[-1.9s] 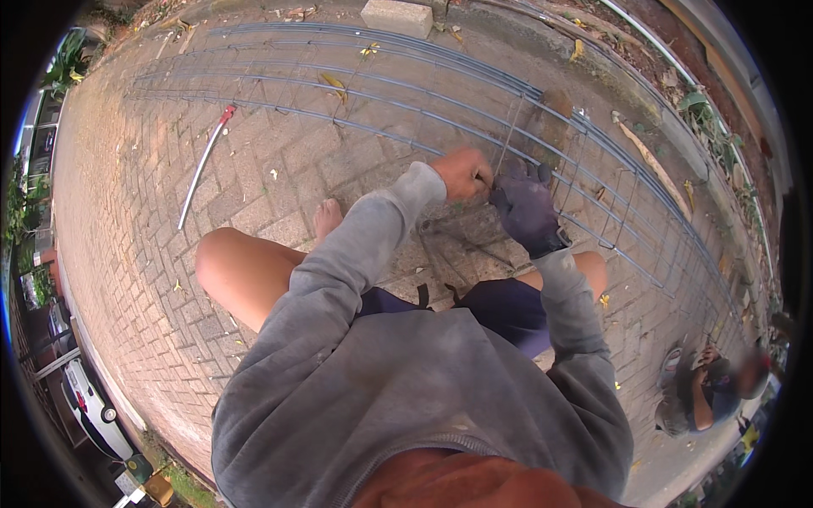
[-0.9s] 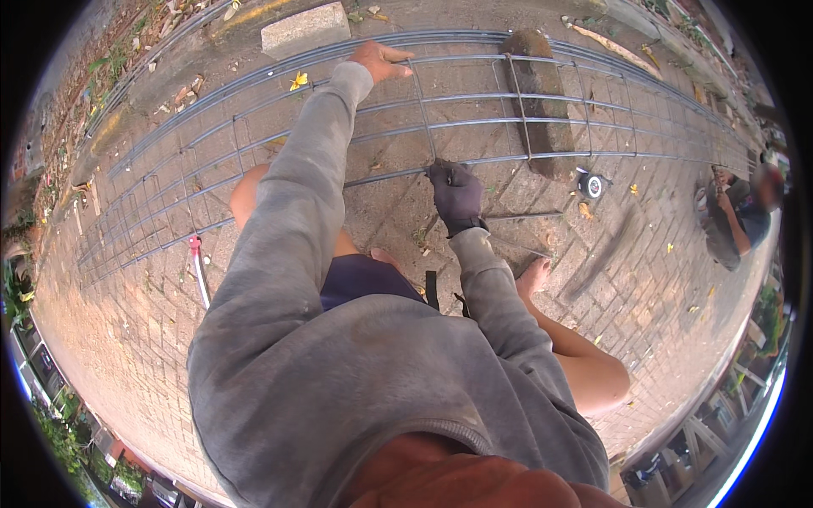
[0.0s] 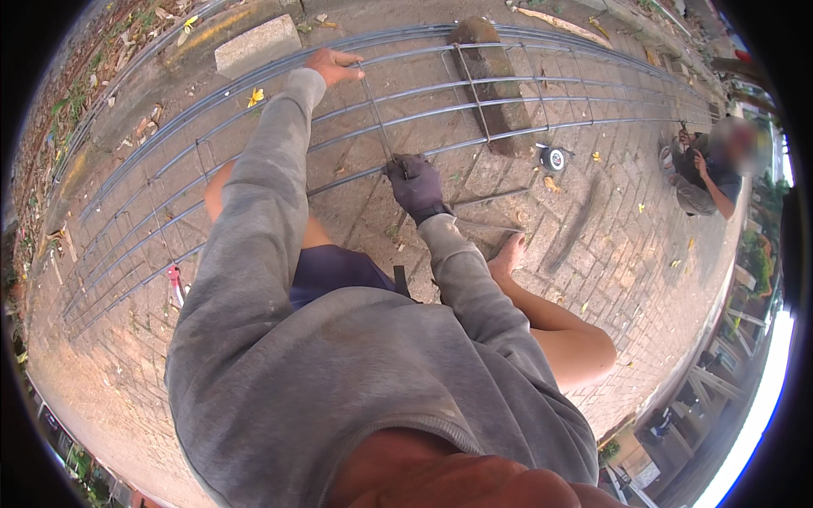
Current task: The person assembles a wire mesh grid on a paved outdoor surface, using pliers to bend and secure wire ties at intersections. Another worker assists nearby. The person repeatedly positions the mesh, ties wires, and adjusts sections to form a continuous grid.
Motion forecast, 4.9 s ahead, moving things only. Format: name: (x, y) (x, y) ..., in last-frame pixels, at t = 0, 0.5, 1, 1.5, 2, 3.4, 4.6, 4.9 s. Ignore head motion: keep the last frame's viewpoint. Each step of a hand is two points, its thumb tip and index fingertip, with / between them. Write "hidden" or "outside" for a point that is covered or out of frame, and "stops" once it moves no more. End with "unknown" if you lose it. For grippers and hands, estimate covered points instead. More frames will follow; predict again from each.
thin tie wire: (395, 166) (414, 168) (438, 171) (448, 220) (456, 163) (365, 64) (367, 73) (367, 72)
left hand: (361, 77)/(359, 60) (355, 89)/(342, 69) (405, 145)/(404, 127) (397, 143)/(395, 138) (441, 138)/(434, 135) (365, 55)/(365, 51) (359, 88)/(348, 89) (362, 88)/(357, 87)
right hand: (389, 167)/(389, 164) (476, 165)/(468, 151) (460, 178)/(442, 183) (462, 231)/(445, 234) (467, 168)/(453, 169) (364, 66)/(371, 76) (364, 68)/(378, 73) (371, 68)/(380, 75)

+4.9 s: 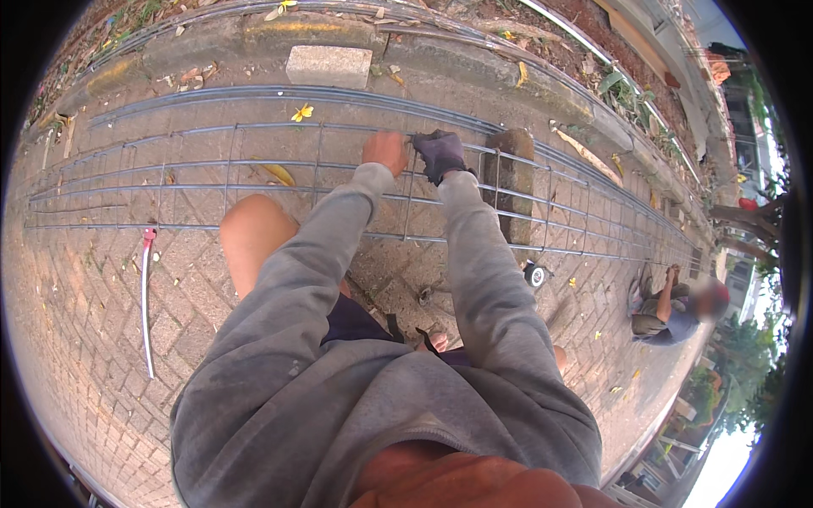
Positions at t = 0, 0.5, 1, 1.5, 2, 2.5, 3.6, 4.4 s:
long steel pliers: (440, 292) (440, 292) (440, 292) (440, 292) (440, 292) (492, 311) (459, 261) (492, 205)
thin tie wire: (410, 140) (430, 138) (421, 128) (432, 141) hidden hidden hidden hidden
left hand: (399, 152)/(395, 148) (415, 136)/(409, 135) (423, 138)/(421, 122) (415, 134)/(403, 103) (393, 221)/(378, 224) (403, 227)/(385, 224) (407, 227)/(402, 211) (415, 226)/(406, 215)
right hand: (416, 138)/(420, 147) (437, 147)/(446, 146) (424, 124)/(430, 121) (444, 141)/(450, 148) (447, 323)/(454, 291) (437, 320)/(445, 295) (434, 233)/(426, 240) (501, 238)/(500, 211)

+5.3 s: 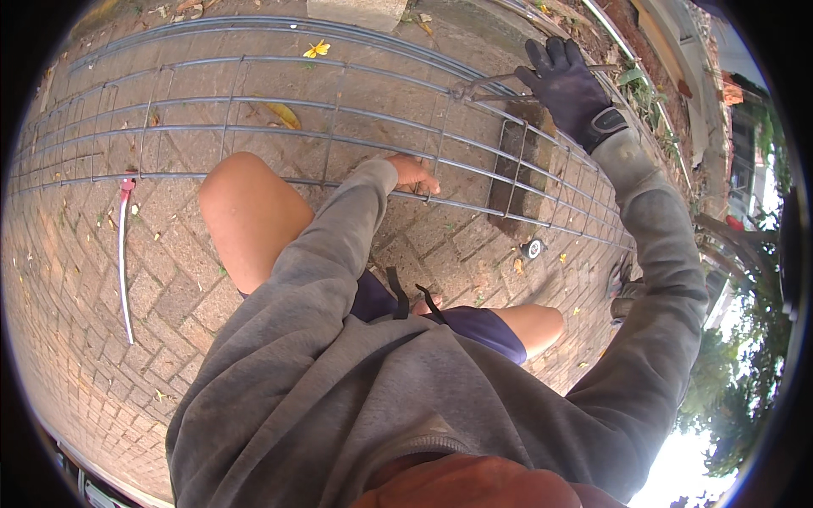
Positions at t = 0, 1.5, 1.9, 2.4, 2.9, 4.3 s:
long steel pliers: (521, 86) (512, 119) (519, 107) (515, 108) hidden (517, 125)
left hand: (436, 193)/(423, 185) (432, 195)/(413, 165) (433, 196)/(414, 170) (438, 196)/(419, 177) (430, 192)/(409, 160) (439, 197)/(423, 176)
right hand: (543, 83)/(528, 65) (550, 123)/(578, 130) (559, 133)/(563, 114) (570, 122)/(573, 97) (550, 135)/(568, 127) (563, 176)/(571, 168)

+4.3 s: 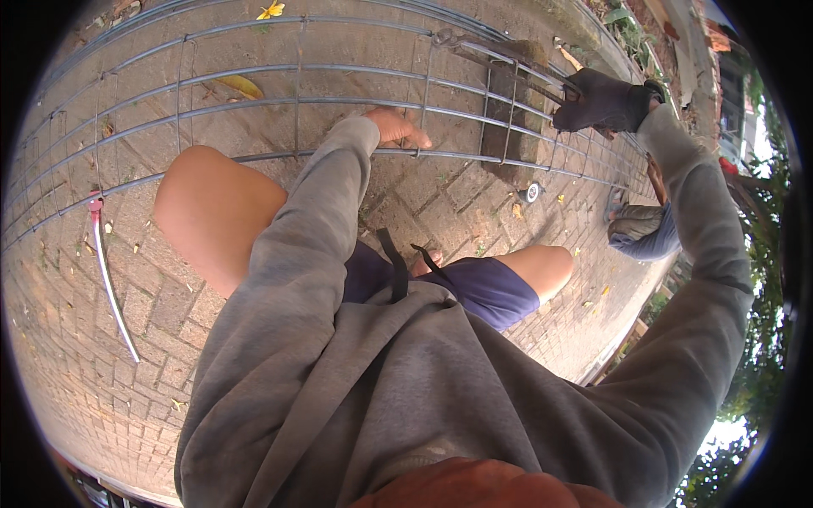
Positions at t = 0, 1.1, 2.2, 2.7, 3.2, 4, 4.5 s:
long steel pliers: (511, 65) (502, 65) (543, 99) (534, 97) (532, 108) stops
thin tie wire: hidden hidden hidden hidden (426, 238) (431, 205) (419, 177)
left hand: (429, 149)/(407, 127) (437, 17)/(426, 10) (450, 35)/(452, 33) (423, 78)/(428, 73) (395, 247)/(406, 235) (402, 197)/(406, 168) (404, 144)/(382, 134)
right hand: (566, 119)/(573, 109) (542, 101)/(547, 90) (521, 133)/(536, 119) (503, 130)/(523, 116) (437, 248)/(438, 240) (427, 210)/(424, 207) (416, 174)/(414, 179)

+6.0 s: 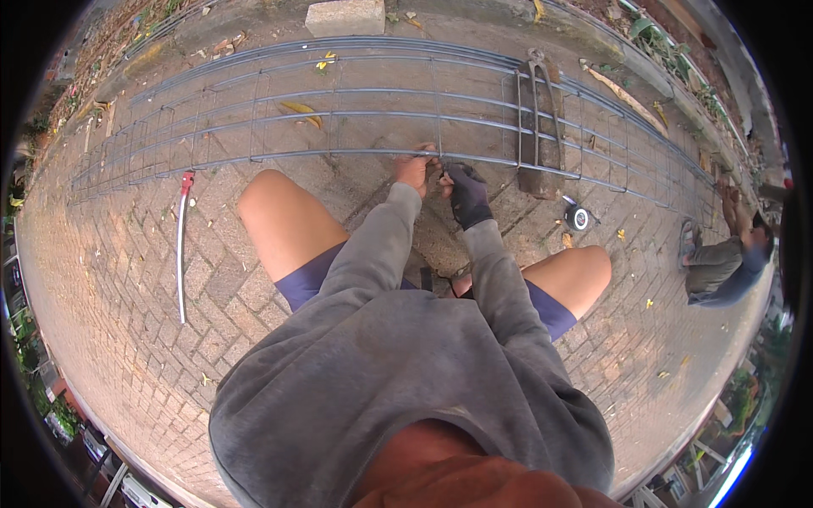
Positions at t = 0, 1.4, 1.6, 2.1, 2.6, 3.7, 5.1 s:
left hand: (430, 149)/(431, 146) (424, 140)/(424, 135) (409, 169)/(401, 168) (416, 140)/(415, 136) (417, 166)/(417, 156) (428, 156)/(428, 151) (438, 149)/(424, 152)
right hand: (450, 163)/(446, 168) (443, 167)/(443, 171) (443, 164)/(442, 169) (438, 158)/(437, 162) (435, 162)/(433, 164) (435, 160)/(431, 159) (520, 119)/(544, 122)

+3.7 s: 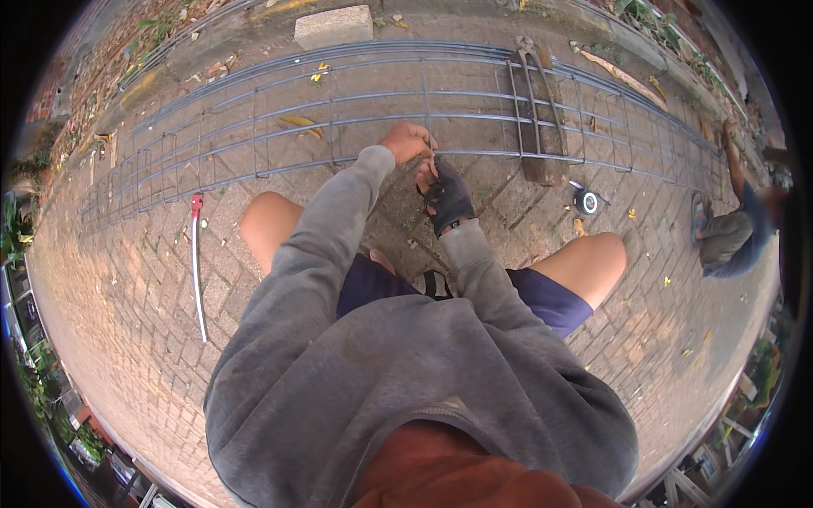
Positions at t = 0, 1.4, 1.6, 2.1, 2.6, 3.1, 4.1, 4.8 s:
long steel pliers: (537, 97) (536, 86) (536, 89) (524, 147) (479, 212) (476, 205) (492, 204) (473, 218)
left hand: (431, 156)/(430, 150) (440, 148)/(426, 152) (441, 146)/(427, 152) (443, 141)/(430, 150) (446, 141)/(428, 153) (446, 141)/(427, 151) (442, 140)/(429, 146) (482, 229)/(503, 215)
right hand: (438, 159)/(434, 158) (517, 109)/(542, 109) (522, 105)/(541, 105) (533, 167)/(521, 182) (492, 238)/(503, 198) (500, 227)/(496, 196) (524, 235)/(536, 226) (489, 258)/(487, 265)

